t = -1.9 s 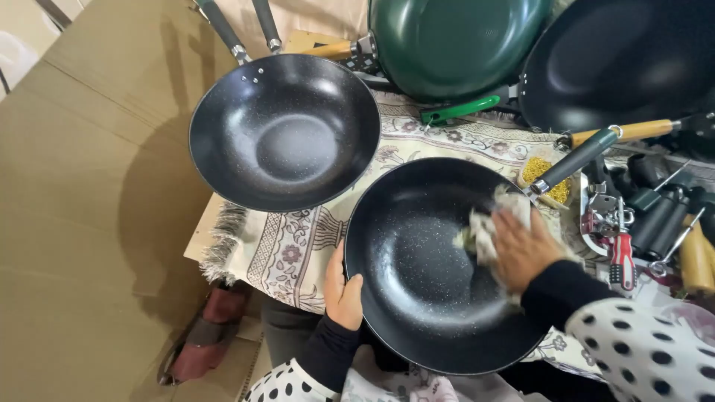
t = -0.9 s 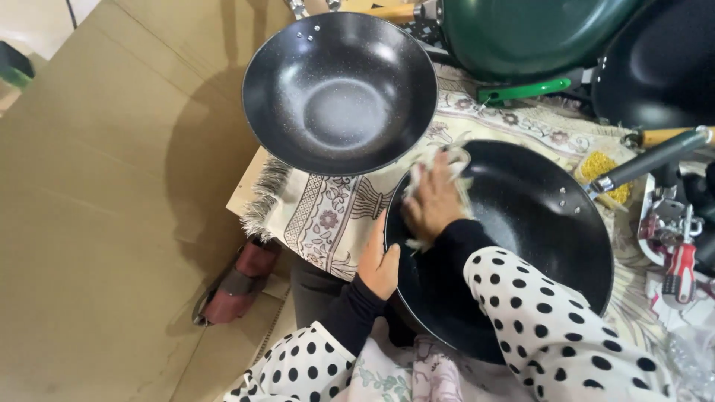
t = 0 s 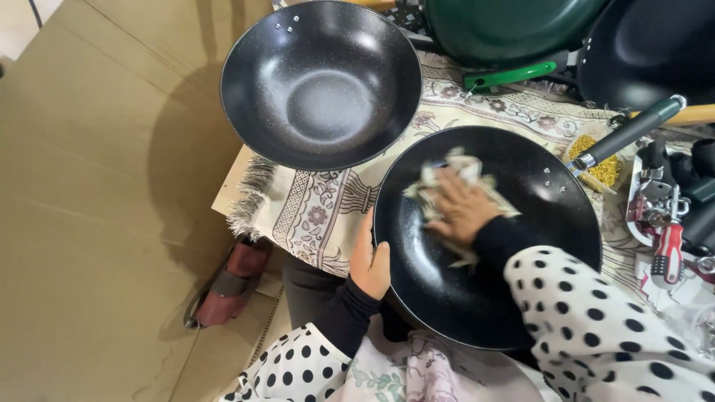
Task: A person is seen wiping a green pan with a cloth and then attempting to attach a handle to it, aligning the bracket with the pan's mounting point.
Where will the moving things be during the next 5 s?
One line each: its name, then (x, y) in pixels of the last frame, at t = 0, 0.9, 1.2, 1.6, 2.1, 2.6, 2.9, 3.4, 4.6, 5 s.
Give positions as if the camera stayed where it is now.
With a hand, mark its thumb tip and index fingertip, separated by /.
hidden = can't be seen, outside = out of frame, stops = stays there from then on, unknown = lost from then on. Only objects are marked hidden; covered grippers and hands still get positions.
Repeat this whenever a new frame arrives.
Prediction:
green wok with black interior and dark handle: (488, 238) (485, 234) (489, 234) (485, 233) (486, 234) (482, 231) (475, 227) (487, 224) (481, 240) (481, 246)
off-white wiping cloth: (456, 195) (506, 165) (413, 187) (468, 301) (437, 214) (511, 274) (513, 163) (407, 258) (481, 308) (475, 329)
left hand: (382, 241)/(371, 204) (382, 240)/(370, 202) (378, 239)/(368, 207) (379, 235)/(371, 204) (376, 235)/(368, 204) (379, 236)/(368, 205) (381, 231)/(371, 198) (374, 227)/(366, 197) (380, 226)/(376, 192) (409, 219)/(417, 181)
right hand: (428, 226)/(430, 192) (487, 181)/(481, 158) (384, 208)/(385, 172) (462, 334)/(443, 301) (413, 243)/(409, 207) (500, 304)/(490, 267) (480, 181)/(483, 161) (403, 285)/(384, 250) (496, 355)/(470, 311) (469, 346)/(480, 349)

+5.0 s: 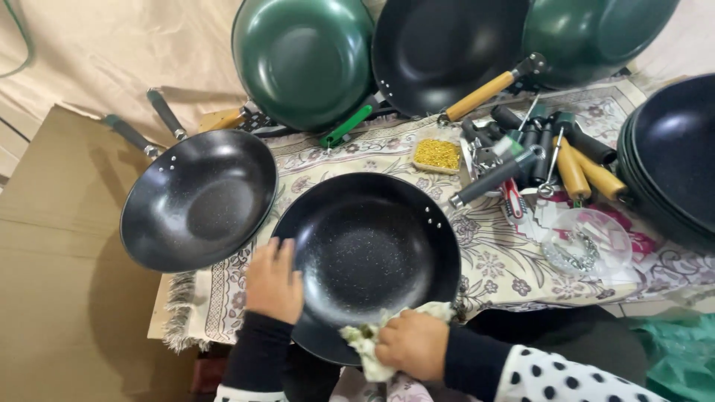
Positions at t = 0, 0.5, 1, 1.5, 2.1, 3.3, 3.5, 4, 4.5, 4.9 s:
green wok with black interior and dark handle: (366, 266) (355, 270) (352, 272) (351, 271) (349, 270) stops
off-white wiping cloth: (382, 338) (460, 204) (499, 180) (460, 195) (447, 196) (471, 176) (449, 191) (454, 189) (499, 168) (455, 198)
left hand: (298, 272)/(288, 240) (356, 298)/(358, 237) (356, 297)/(354, 237) stops
right hand: (383, 356)/(392, 354) (468, 230)/(469, 206) (510, 190)/(514, 176) (470, 192)/(475, 194) (457, 187)/(460, 194) (478, 171)/(481, 174) (459, 184)/(461, 188) (464, 185)/(466, 191) (513, 168)/(513, 164) (467, 196)/(470, 198)

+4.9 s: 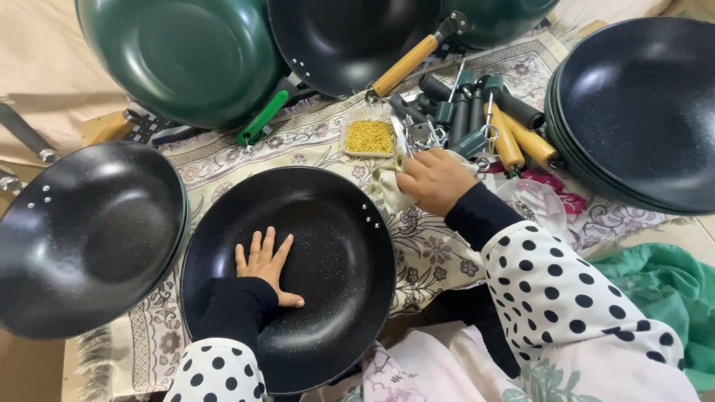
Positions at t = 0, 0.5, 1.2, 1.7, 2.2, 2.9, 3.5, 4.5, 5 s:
green wok with black interior and dark handle: (288, 279) (292, 279) (297, 274) (306, 266) (306, 263) (269, 285) (267, 287) (287, 276) (308, 301)
off-white wiping cloth: (392, 184) (417, 161) (429, 155) (401, 180) (400, 174) (303, 231) (256, 323) (379, 272) (392, 245)
left hand: (303, 306)/(290, 239) (304, 305)/(290, 239) (305, 304)/(289, 239) (299, 308)/(283, 241) outside/(356, 313) (219, 327)/(195, 304) (210, 333)/(190, 308) (221, 343)/(214, 312) (217, 350)/(185, 327)
right hand: (404, 180)/(408, 182) (430, 156)/(429, 158) (448, 159)/(444, 153) (421, 192)/(419, 180) (423, 181)/(406, 166) (328, 274)/(319, 235) (270, 377)/(239, 338) (368, 297)/(370, 265) (397, 273)/(389, 242)

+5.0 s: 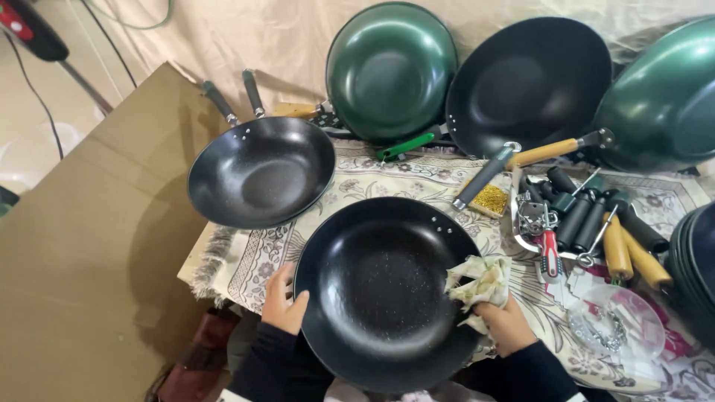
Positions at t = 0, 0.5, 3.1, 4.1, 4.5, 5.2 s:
green wok with black interior and dark handle: (389, 293) (398, 310) (397, 292) (401, 288) (399, 308) (407, 284)
off-white wiping cloth: (480, 284) (495, 296) (405, 350) (381, 342) (404, 216) (408, 353)
left hand: (303, 293)/(290, 264) (308, 308)/(305, 277) (310, 221)/(299, 210) (316, 226)/(302, 221) (314, 243)/(296, 227) (330, 212)/(316, 202)
right hand: (477, 307)/(476, 282) (488, 314)/(495, 293) (404, 379)/(402, 376) (390, 392)/(365, 368) (406, 223)/(397, 202) outside/(389, 371)

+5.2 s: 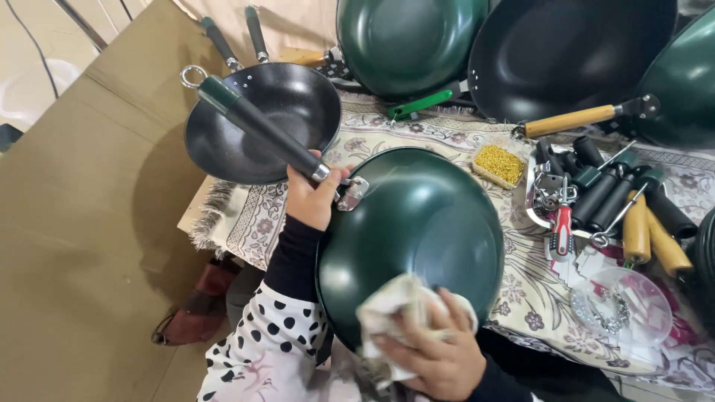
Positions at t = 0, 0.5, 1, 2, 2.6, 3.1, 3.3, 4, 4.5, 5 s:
green wok with black interior and dark handle: (410, 251) (409, 265) (413, 258) (389, 263) (382, 264) (393, 259) (391, 267) (394, 261) (387, 261) (400, 263)
off-white wiping cloth: (404, 320) (474, 186) (448, 315) (424, 313) (477, 248) (380, 311) (357, 270) (426, 303) (447, 190) (419, 285)
left hand: (334, 170)/(319, 159) (336, 192)/(316, 175) (335, 176)/(318, 165) (309, 186)/(293, 176) (300, 198)/(286, 189) (308, 197)/(293, 190) (302, 204)/(284, 196) (309, 201)/(292, 188) (297, 211)/(278, 192) (315, 203)/(298, 190)
right hand: (401, 381)/(383, 337) (483, 189)/(481, 162) (438, 356)/(441, 319) (422, 377)/(412, 316) (472, 269)/(480, 237) (374, 355)/(353, 336) (337, 305)/(329, 267) (407, 350)/(400, 307) (450, 197)/(439, 170) (406, 342)/(389, 288)

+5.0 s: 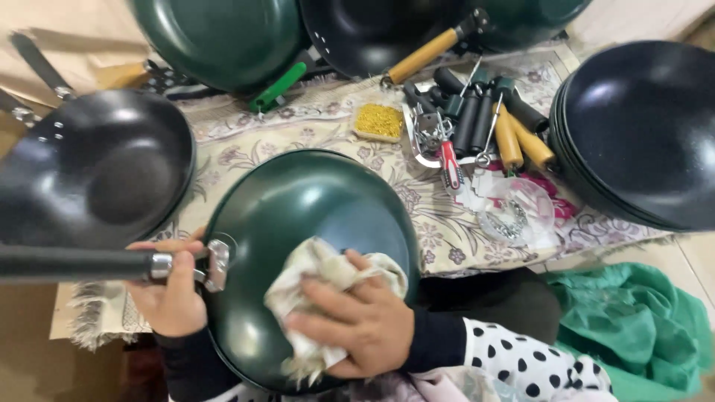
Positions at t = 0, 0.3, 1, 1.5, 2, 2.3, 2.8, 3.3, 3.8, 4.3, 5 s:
green wok with black interior and dark handle: (311, 270) (308, 282) (312, 274) (324, 293) (314, 276) (312, 274) (306, 278) (306, 275) (318, 264) (324, 240) (308, 267)
off-white wiping cloth: (322, 299) (278, 211) (379, 301) (303, 196) (414, 244) (363, 299) (374, 225) (276, 230) (417, 197) (369, 320) (385, 191)
left hand: (184, 253)/(154, 249) (179, 278)/(145, 272) (182, 263)/(148, 252) (195, 290)/(156, 284) (184, 252)/(150, 249) (179, 255)/(149, 249) (181, 256)/(151, 249) (189, 262)/(161, 250) (203, 230)/(168, 223) (207, 189)/(185, 183) (207, 230)/(170, 222)
right hand: (326, 369)/(293, 317) (270, 257)/(243, 207) (371, 366)/(356, 307) (295, 235)/(277, 190) (418, 249)/(425, 208) (356, 360)/(337, 313) (371, 255)/(363, 206) (274, 288)/(247, 245) (411, 192)/(419, 167) (348, 368)/(338, 347) (372, 185)/(371, 159)

